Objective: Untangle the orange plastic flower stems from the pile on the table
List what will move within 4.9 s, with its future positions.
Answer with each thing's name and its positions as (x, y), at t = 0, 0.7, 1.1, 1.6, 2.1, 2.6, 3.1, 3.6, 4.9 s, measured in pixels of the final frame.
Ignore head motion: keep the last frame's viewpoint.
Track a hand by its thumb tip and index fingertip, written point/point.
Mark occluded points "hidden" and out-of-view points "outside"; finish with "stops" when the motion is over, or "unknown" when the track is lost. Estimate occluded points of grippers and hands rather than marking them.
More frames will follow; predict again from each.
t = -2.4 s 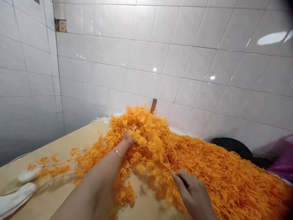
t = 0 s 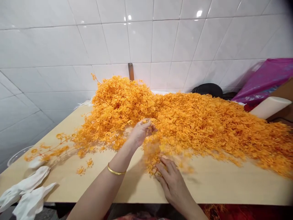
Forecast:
orange plastic flower stem: (155, 154) (149, 166) (147, 161) (147, 160) (148, 160) (149, 162) stops
left hand: (153, 122)/(152, 120) (146, 132)/(143, 131) (149, 134)/(150, 132) (151, 134)/(146, 136) (150, 132)/(149, 137) (152, 135)/(150, 139) (154, 139)/(151, 142) (153, 142)/(151, 141) (149, 131)/(148, 136)
right hand: (161, 176)/(155, 167) (163, 131)/(162, 125) (150, 124)/(151, 129) (151, 126)/(153, 130) (152, 125)/(152, 130) (161, 120)/(160, 118) (159, 122)/(158, 126) (143, 134)/(142, 134) (156, 122)/(157, 129)

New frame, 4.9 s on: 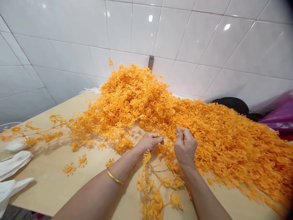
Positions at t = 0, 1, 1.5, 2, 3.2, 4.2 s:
orange plastic flower stem: (157, 180) (155, 173) (156, 175) (157, 174) (159, 174) (163, 172)
left hand: (167, 137)/(163, 144) (159, 131)/(159, 136) (163, 134)/(161, 140) (158, 130)/(158, 134) (161, 130)/(161, 135) (172, 137)/(167, 138)
right hand: (178, 129)/(177, 137) (164, 134)/(165, 131) (176, 130)/(176, 137) (169, 133)/(166, 130) (199, 125)/(207, 116) (175, 134)/(175, 138)

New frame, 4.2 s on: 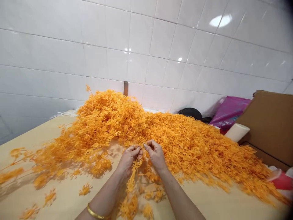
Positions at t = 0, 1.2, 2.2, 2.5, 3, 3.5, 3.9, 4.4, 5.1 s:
orange plastic flower stem: (137, 182) (143, 168) (143, 171) (140, 171) (139, 174) (141, 173) (141, 180) (139, 176) (139, 174)
left hand: (143, 147)/(140, 149) (140, 139)/(137, 134) (143, 145)/(138, 154) (137, 143)/(132, 152) (139, 144)/(138, 157) (144, 148)/(142, 155) (150, 154)/(141, 162) (142, 148)/(137, 154) (136, 142)/(140, 142)
right hand: (145, 144)/(146, 148) (148, 140)/(147, 144) (160, 136)/(160, 142) (174, 134)/(174, 135) (141, 149)/(141, 143) (149, 140)/(149, 145) (164, 135)/(163, 140) (163, 137)/(165, 133) (146, 144)/(147, 150)

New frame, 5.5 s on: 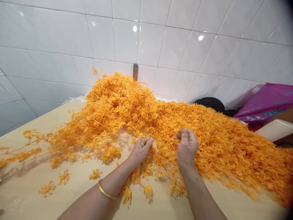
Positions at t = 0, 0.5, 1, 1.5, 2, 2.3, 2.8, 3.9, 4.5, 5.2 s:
orange plastic flower stem: (147, 171) (146, 164) (146, 163) (144, 163) (146, 163) (146, 156) (151, 163) (161, 166) (158, 160) (157, 159)
left hand: (153, 139)/(150, 148) (143, 131)/(144, 140) (143, 130)/(144, 140) (142, 129)/(142, 138) (141, 128)/(145, 136) (149, 137)/(140, 148) (157, 136)/(158, 137) (173, 135)/(167, 140) (166, 125)/(161, 131) (160, 131)/(157, 134)
right hand: (189, 129)/(185, 134) (178, 128)/(176, 129) (163, 135)/(166, 142) (185, 129)/(186, 125) (156, 144)/(157, 146) (164, 135)/(164, 138) (163, 137)/(163, 134) (195, 127)/(188, 133) (171, 129)/(167, 130) (162, 139)/(168, 148)

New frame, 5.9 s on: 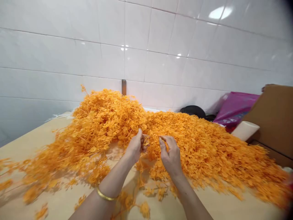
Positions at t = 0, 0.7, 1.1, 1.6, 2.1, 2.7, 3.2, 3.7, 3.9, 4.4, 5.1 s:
orange plastic flower stem: (142, 178) (140, 179) (131, 177) (131, 175) (151, 161) (161, 163) (163, 165) (158, 164) (157, 163) (149, 159) (136, 170)
left hand: (142, 127)/(148, 137) (152, 145)/(149, 150) (145, 139)/(141, 144) (146, 131)/(147, 133) (152, 134)/(141, 143) (148, 163)/(145, 167) (143, 144)/(135, 148) (158, 149)/(159, 135) (154, 152)/(163, 141) (153, 136)/(154, 138) (148, 136)/(145, 142)
right hand: (160, 141)/(158, 137) (160, 139)/(159, 143) (187, 135)/(184, 135) (138, 161)/(137, 159) (156, 142)/(155, 144) (169, 136)/(166, 140) (174, 135)/(169, 143) (162, 140)/(156, 144) (164, 138)/(159, 142) (158, 140)/(153, 143) (163, 141)/(155, 151)

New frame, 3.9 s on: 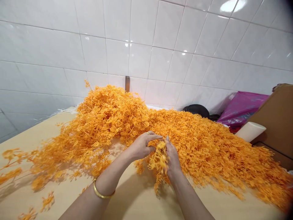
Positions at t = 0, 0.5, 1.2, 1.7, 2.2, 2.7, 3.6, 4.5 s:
orange plastic flower stem: (159, 160) (152, 156) (138, 166) (144, 173) (143, 172) (142, 169) (138, 167) (134, 171)
left hand: (157, 149)/(166, 139) (156, 134)/(156, 136) (151, 133)/(147, 139) (160, 141)/(157, 147) (159, 143)/(152, 149) (160, 140)/(152, 148) (160, 142)/(152, 149) (162, 148)/(149, 153)
right hand: (166, 136)/(161, 140) (161, 137)/(155, 140) (166, 139)/(158, 148) (164, 137)/(164, 145) (179, 133)/(176, 132) (163, 130)/(163, 138) (165, 128)/(166, 131) unknown

